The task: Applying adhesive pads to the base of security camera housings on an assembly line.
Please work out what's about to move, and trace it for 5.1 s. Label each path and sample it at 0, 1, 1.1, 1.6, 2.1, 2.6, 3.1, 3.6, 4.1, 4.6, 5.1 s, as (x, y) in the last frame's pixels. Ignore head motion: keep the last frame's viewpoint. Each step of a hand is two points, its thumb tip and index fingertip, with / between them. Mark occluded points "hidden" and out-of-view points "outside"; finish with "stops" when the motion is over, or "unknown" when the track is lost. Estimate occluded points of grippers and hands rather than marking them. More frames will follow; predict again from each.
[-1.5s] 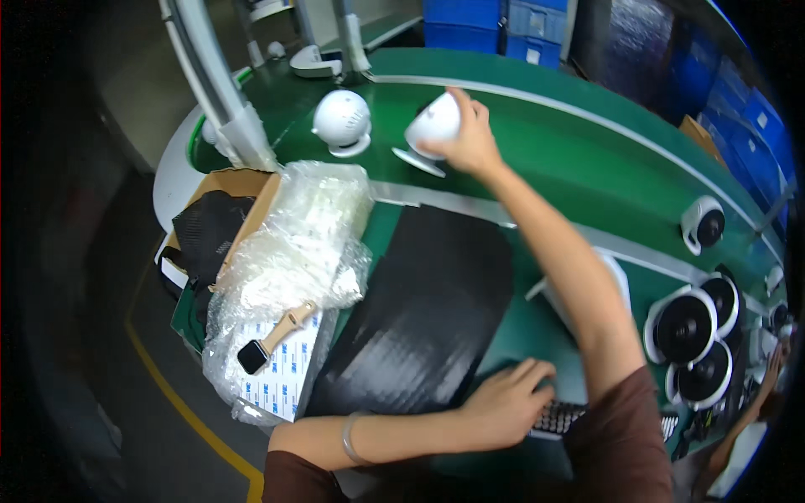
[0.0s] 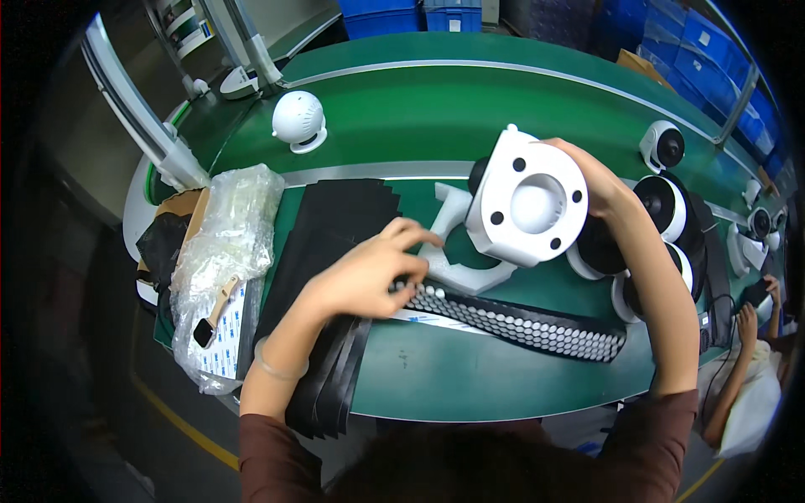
white security camera with black face: (526, 199) (520, 195) (551, 198) (509, 213) (516, 216) (499, 219) (505, 221) (505, 221) (504, 227) (510, 226) (444, 99)
black strip of round adhesive pads: (516, 323) (520, 307) (520, 308) (530, 292) (530, 292) (519, 310) (476, 380) (528, 336) stops
white 3M backing sheet: (447, 323) (447, 323) (447, 323) (447, 323) (447, 323) (447, 323) (440, 401) (513, 367) stops
left hand: (411, 294)/(408, 287) (451, 273)/(459, 266) (451, 277)/(465, 270) (462, 288)/(469, 261) (466, 288)/(468, 251) (439, 318)/(442, 300) (421, 381)/(422, 363) (468, 293)/(440, 203) (475, 288)/(450, 204) (459, 288)/(448, 287) (407, 109)/(447, 119)
right hand: (533, 137)/(508, 153) (553, 139)/(519, 157) (572, 141)/(538, 150) (511, 160)/(507, 183) (531, 242)/(513, 166) (504, 250)/(506, 180) (552, 384)/(551, 359) (535, 293)/(585, 185) (508, 293)/(531, 166) (509, 208)/(497, 173) (524, 159)/(516, 145)

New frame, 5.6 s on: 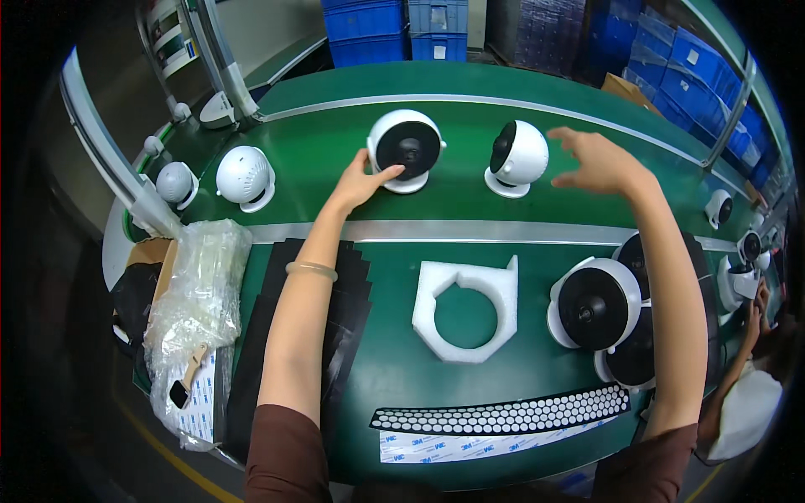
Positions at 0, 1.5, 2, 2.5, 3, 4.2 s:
white security camera with black face: (405, 148) (619, 239) stops
white security camera with black face: (517, 157) (488, 238) (468, 299) (486, 313) stops
white security camera with black face: (245, 177) (245, 177) (245, 177) (245, 177) (245, 177) (259, 186)
black strip of round adhesive pads: (506, 416) (506, 416) (506, 416) (502, 416) (489, 414) (497, 399)
left hand: (398, 171)/(372, 152) (485, 322)/(410, 208) (437, 380)/(401, 340) (426, 437)/(422, 388) (389, 336)/(374, 298) (247, 192)/(224, 160)
right hand: (555, 183)/(550, 135) (520, 115)/(479, 160) (480, 310)/(489, 250) (495, 351)/(512, 235) (491, 355)/(507, 260) (549, 429)/(555, 405)

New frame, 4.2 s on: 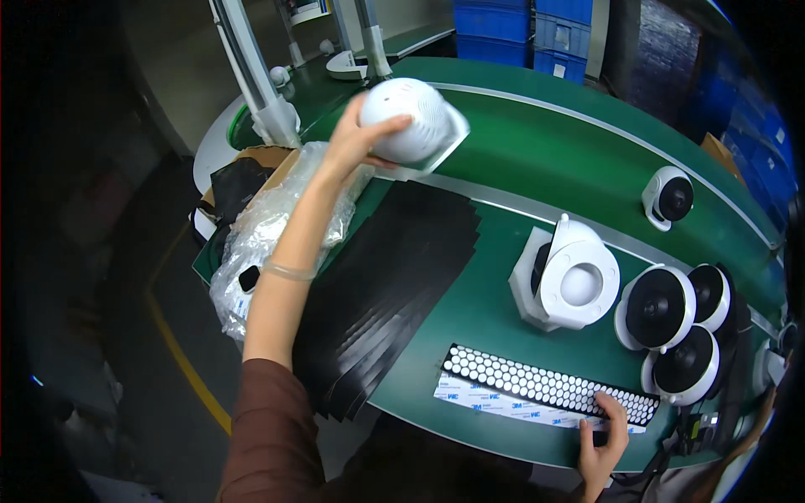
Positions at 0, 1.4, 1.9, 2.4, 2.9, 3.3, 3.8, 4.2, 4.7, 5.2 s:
white security camera with black face: (410, 123) (369, 182) stops
black strip of round adhesive pads: (548, 385) (550, 405) (535, 395) (531, 401) (521, 410) (519, 418) (522, 416) (526, 391) (538, 373) (532, 378)
left hand: (407, 119)/(382, 93) (516, 394)/(520, 385) (499, 383)/(507, 369) (498, 363)/(502, 358) (515, 377)/(511, 379) (513, 382)/(511, 383) (512, 379)/(513, 377) (515, 361)/(518, 357) (531, 311)/(541, 299) (530, 324)/(543, 311)
right hand: (586, 425)/(600, 401) (568, 409)/(578, 398) (545, 386)/(551, 379) (538, 378)/(548, 379) (539, 385)/(543, 369) (536, 390)/(546, 381) (537, 387)/(547, 377) (552, 385)/(558, 372) (580, 297)/(582, 298) (569, 309)/(573, 306)

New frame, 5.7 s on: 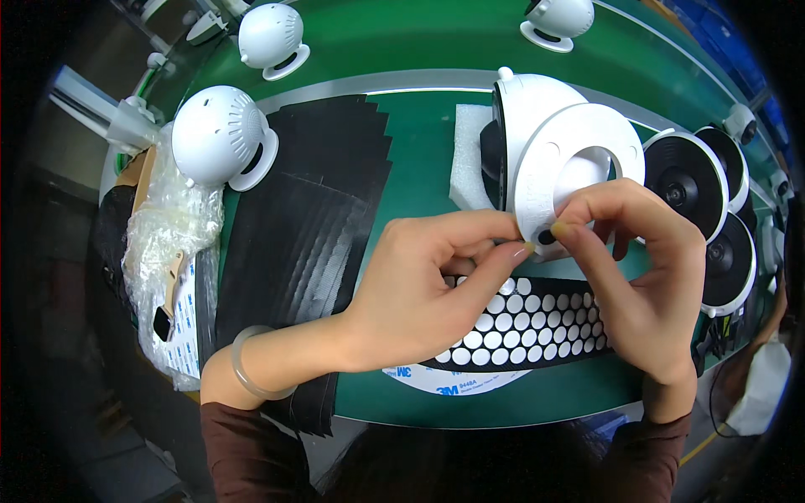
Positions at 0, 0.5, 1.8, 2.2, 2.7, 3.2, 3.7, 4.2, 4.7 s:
white security camera with black face: (569, 163) (570, 165) (566, 170) (566, 170) (566, 170) (557, 174) stops
black strip of round adhesive pads: (528, 324) (529, 325) (540, 358) (538, 362) (555, 330) (551, 321) (549, 320) (550, 330) (540, 349)
left hand: (509, 259)/(521, 236) (508, 261)/(517, 239) (501, 351)/(507, 339) (498, 344)/(507, 337) (479, 318)/(490, 267) (475, 311)/(495, 238) (476, 313)/(497, 247) (466, 330)/(481, 289) (493, 343)/(506, 328)
right hand: (571, 232)/(575, 226) (572, 230)/(575, 228) (553, 341)/(559, 317) (550, 342)/(561, 329) (639, 289)/(643, 280) (626, 229)/(625, 222) (619, 224)/(619, 221) (640, 203)/(669, 189) (552, 341)/(557, 317)

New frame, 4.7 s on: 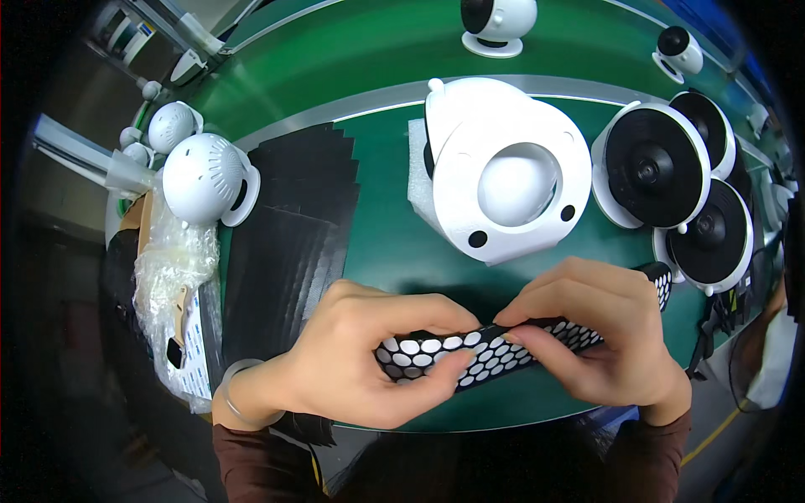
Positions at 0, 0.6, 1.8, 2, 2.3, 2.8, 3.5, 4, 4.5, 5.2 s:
white security camera with black face: (507, 170) (507, 170) (500, 166) (501, 165) (496, 166) (488, 167) stops
black strip of round adhesive pads: (503, 351) (501, 363) (496, 320) (498, 321) (495, 319) (513, 327) (492, 331) (484, 335) (475, 340) (480, 341)
left hand: (455, 347)/(468, 332) (452, 348)/(460, 338) (431, 312)/(428, 175) (433, 310)/(431, 172) (432, 310)/(429, 173) (428, 327)/(439, 269) (436, 320)/(449, 309) (440, 326)/(447, 312) (438, 326)/(447, 311) (434, 333)/(450, 313)
right hand: (518, 341)/(517, 317) (516, 341)/(516, 326) (513, 156)/(517, 140) (514, 149)/(513, 135) (509, 158)/(513, 148) (557, 104)/(545, 42) (522, 313)/(514, 298) (516, 316)/(505, 305) (516, 321)/(507, 302) (510, 314)/(502, 301)

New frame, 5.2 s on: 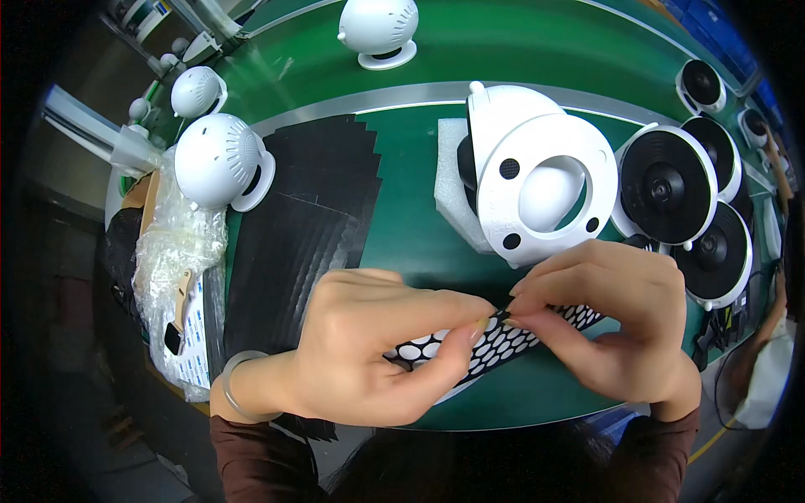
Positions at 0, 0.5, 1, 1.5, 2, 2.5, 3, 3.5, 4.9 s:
white security camera with black face: (540, 175) (540, 175) (535, 181) (533, 180) (532, 177) (390, 9) (487, 31) (549, 45) (549, 45)
white security camera with black face: (197, 93) (197, 93) (197, 93) (197, 93) (197, 93) (197, 93) (197, 93) (265, 33) (522, 175)
black strip of round adhesive pads: (506, 341) (502, 337) (532, 308) (530, 306) (535, 305) (520, 300) (520, 301) (509, 309) (515, 356)
left hand: (460, 331)/(478, 311) (447, 310)/(462, 285) (438, 304)/(462, 191) (434, 300)/(460, 182) (441, 299)/(459, 202) (455, 299)/(454, 284) (466, 292)/(468, 280) (475, 314)/(482, 265) (473, 344)/(479, 332)
right hand: (533, 316)/(530, 302) (544, 313)/(545, 306) (618, 160)/(616, 157) (611, 160)/(611, 157) (608, 156)/(567, 94) (427, 18)/(425, 5) (509, 58)/(481, 58) (323, 66)/(305, 5) (556, 338)/(556, 302)

